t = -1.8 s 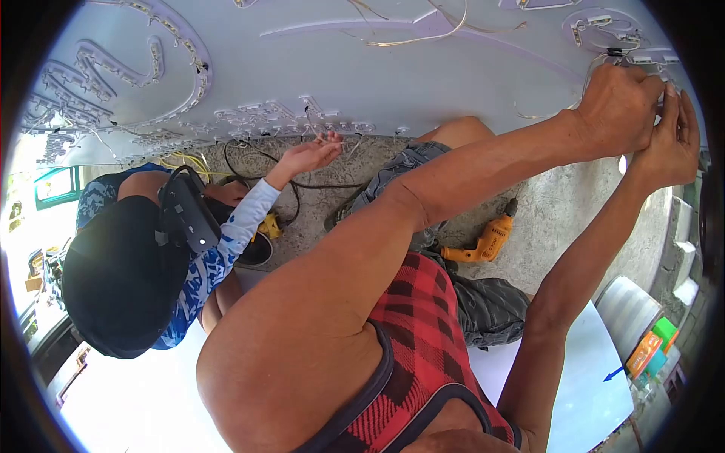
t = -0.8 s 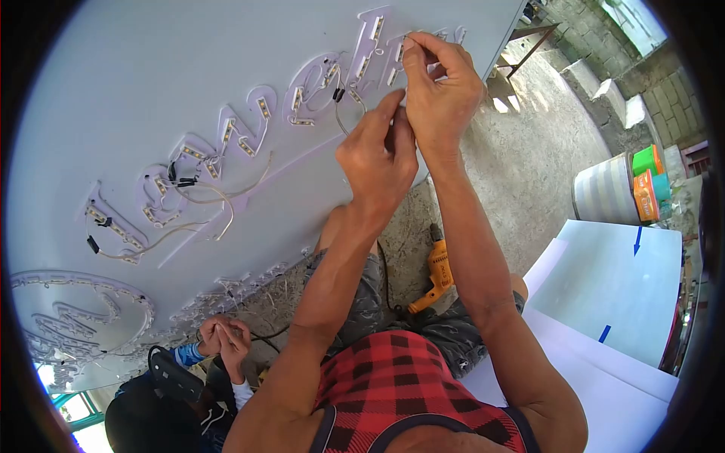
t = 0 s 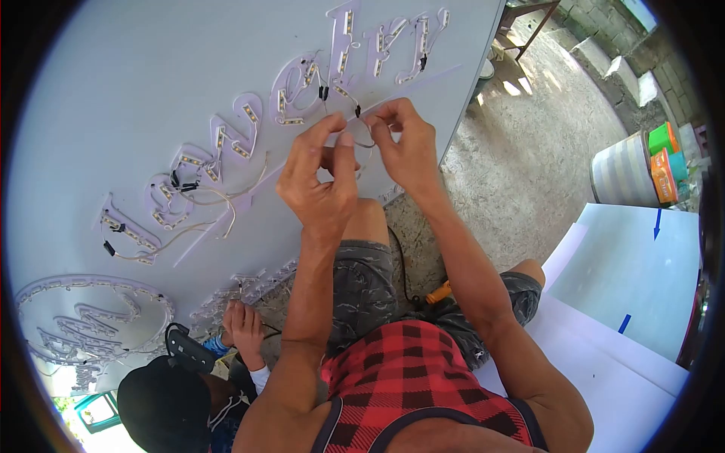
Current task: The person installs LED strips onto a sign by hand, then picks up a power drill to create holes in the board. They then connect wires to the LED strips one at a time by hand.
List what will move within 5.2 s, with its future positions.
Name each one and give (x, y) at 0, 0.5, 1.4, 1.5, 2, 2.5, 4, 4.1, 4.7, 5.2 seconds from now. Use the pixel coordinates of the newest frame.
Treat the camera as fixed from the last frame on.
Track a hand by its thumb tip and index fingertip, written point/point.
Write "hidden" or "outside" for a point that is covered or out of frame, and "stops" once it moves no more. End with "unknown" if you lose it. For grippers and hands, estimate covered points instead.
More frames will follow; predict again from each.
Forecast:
orange power drill: (442, 291) (442, 291) (442, 291) (442, 291) (459, 254) (456, 255) (466, 209) (464, 209) (440, 225) (442, 217)
white wire with black taped joint: (365, 120) (391, 128) (357, 156) (363, 161) (358, 134) stops
white wire with double black taped joint: (325, 106) (386, 157) (361, 166) (366, 168) (334, 135) stops
left hand: (335, 133)/(330, 114) (365, 136)/(373, 108) (363, 149)/(381, 139) (364, 149)/(385, 139) (453, 218)/(449, 205) (469, 237)/(447, 238) (455, 229)/(464, 181) (456, 227)/(463, 179) (377, 252)/(433, 187) (363, 225)/(425, 175)
right hand: (368, 124)/(378, 117) (393, 138)/(401, 124) (410, 189)/(401, 180) (419, 179)/(411, 167) (453, 269)/(469, 263) (430, 272)/(430, 270) (465, 279)/(472, 251) (462, 279)/(470, 252) (431, 319)/(444, 292) (437, 303)/(450, 275)

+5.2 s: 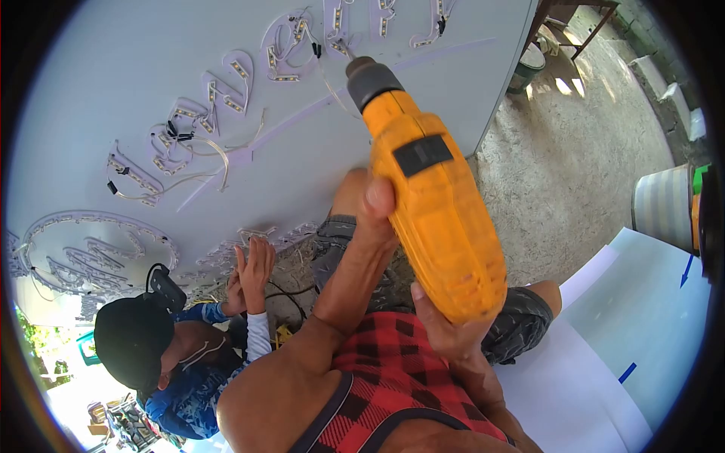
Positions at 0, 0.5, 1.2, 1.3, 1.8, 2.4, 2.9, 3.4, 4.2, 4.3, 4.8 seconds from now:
orange power drill: (435, 197) (432, 156) (492, 226) (508, 241) (484, 247) (481, 242) (480, 240) (449, 257) stops
white wire with black taped joint: (371, 99) (371, 99) (371, 99) (371, 99) (371, 99) (371, 99) (368, 110) (372, 88) (418, 117) (419, 99) (403, 135)
left hand: (338, 190)/(427, 147) (345, 152)/(425, 117) (482, 268)/(502, 210) (515, 276)/(514, 225) (493, 255)/(475, 237) (473, 250)/(458, 235) (471, 268)/(464, 253) (460, 268)/(462, 259) (394, 118)/(392, 88) (401, 125)/(399, 92) (390, 119)/(399, 116)
right hand: (412, 296)/(435, 268) (423, 263)/(436, 242) (445, 305)/(455, 281) (457, 286)/(469, 270) (440, 260)/(440, 258) (381, 159)/(400, 132) (370, 145)/(372, 136) (401, 157)/(398, 151) (441, 105)/(422, 99) (435, 104)/(421, 103) (411, 134)/(405, 135)

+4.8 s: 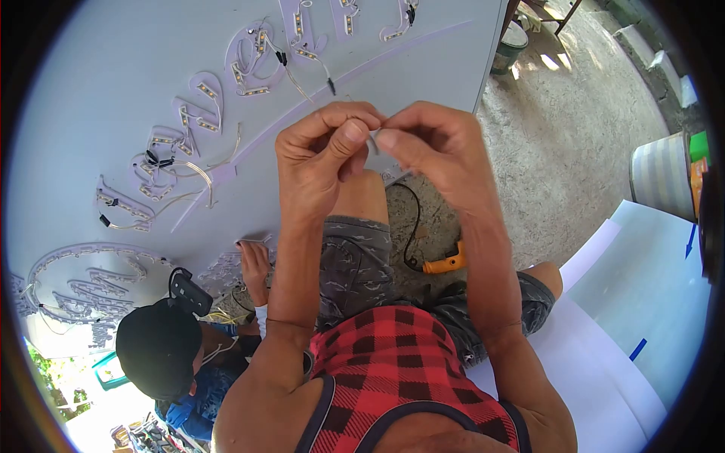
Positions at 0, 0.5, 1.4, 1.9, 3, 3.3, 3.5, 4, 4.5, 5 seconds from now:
white wire with black taped joint: (373, 138) (342, 124) (329, 103) (322, 68) (342, 95) (341, 93) (340, 90) (332, 58) (317, 49) (322, 59)
left hand: (360, 121)/(370, 117) (373, 173)/(383, 167) (382, 154)/(380, 142) (338, 74)/(350, 71) (313, 53)/(325, 51) (311, 49)/(326, 50) (309, 49)/(325, 49) (326, 89)/(330, 77) (357, 105)/(352, 96) (343, 97)/(337, 106)
right hand: (385, 134)/(379, 135) (397, 159)/(364, 150) (398, 146)/(402, 153) (361, 99)/(362, 84) (340, 50)/(340, 50) (337, 47)/(342, 46) (331, 52)/(340, 46) (328, 56)/(332, 56) (309, 59)/(315, 53) (307, 64)/(314, 52)

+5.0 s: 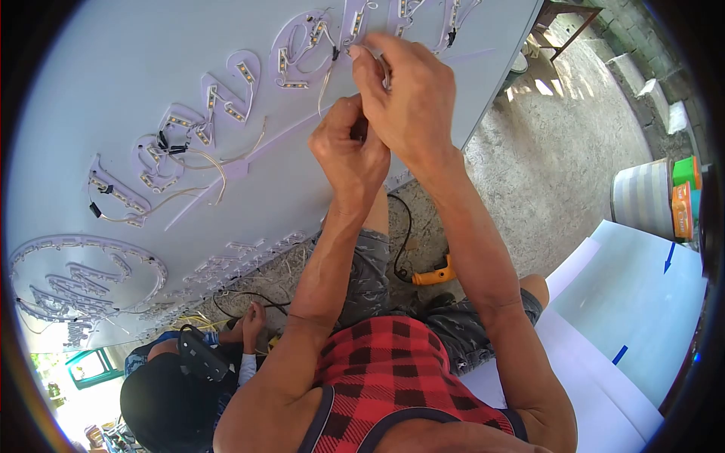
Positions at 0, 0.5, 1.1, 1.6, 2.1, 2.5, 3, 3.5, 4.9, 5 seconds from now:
white wire with black taped joint: (383, 66) (371, 74) (376, 65) (364, 56) (376, 61) (364, 56) (360, 50) stops
left hand: (382, 106)/(373, 114) (391, 98)/(391, 89) (376, 85)/(370, 69) (368, 88)/(366, 73) (376, 74)/(370, 70) (362, 81)/(359, 69) (357, 82)/(355, 65) (352, 81)/(350, 64) stops
right hand: (356, 67)/(365, 56) (381, 66)/(384, 56) (377, 85)/(393, 63) (372, 66)/(376, 50) (377, 75)/(382, 60) (367, 68)/(371, 52) (366, 56)/(374, 50) (363, 60)/(369, 50) stops

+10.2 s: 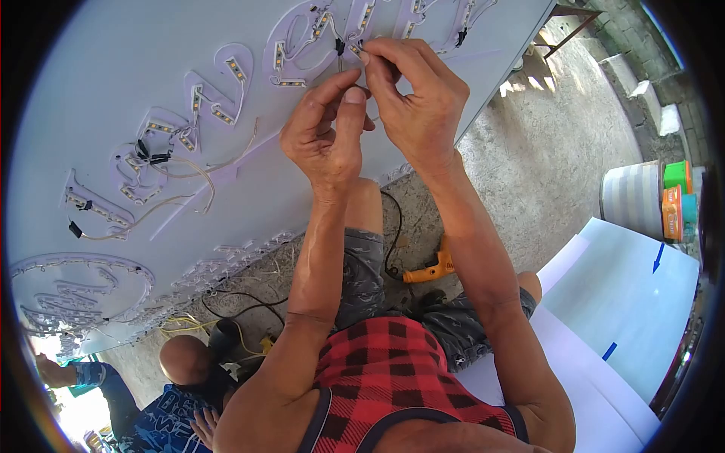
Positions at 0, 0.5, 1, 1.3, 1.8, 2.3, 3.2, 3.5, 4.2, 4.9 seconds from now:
white wire with double black taped joint: (341, 66) (341, 66) (349, 92) (330, 116) (344, 107) (395, 104) (383, 94) (389, 99) (381, 126) (349, 118)
left hand: (354, 92)/(351, 74) (354, 87)/(352, 66) (331, 95)/(324, 70) (324, 134)/(317, 111) (323, 124)/(315, 98) (368, 124)/(392, 103) (384, 107)/(385, 102) (366, 109)/(386, 109) (380, 146)/(387, 86) (334, 112)/(330, 105)
right hand: (370, 57)/(373, 46) (378, 62)/(380, 47) (375, 67)/(387, 52) (320, 82)/(337, 77) (348, 93)/(362, 84) (432, 105)/(425, 88) (504, 103)/(498, 79) (393, 132)/(388, 92) (389, 142)/(385, 148) (353, 139)/(364, 124)

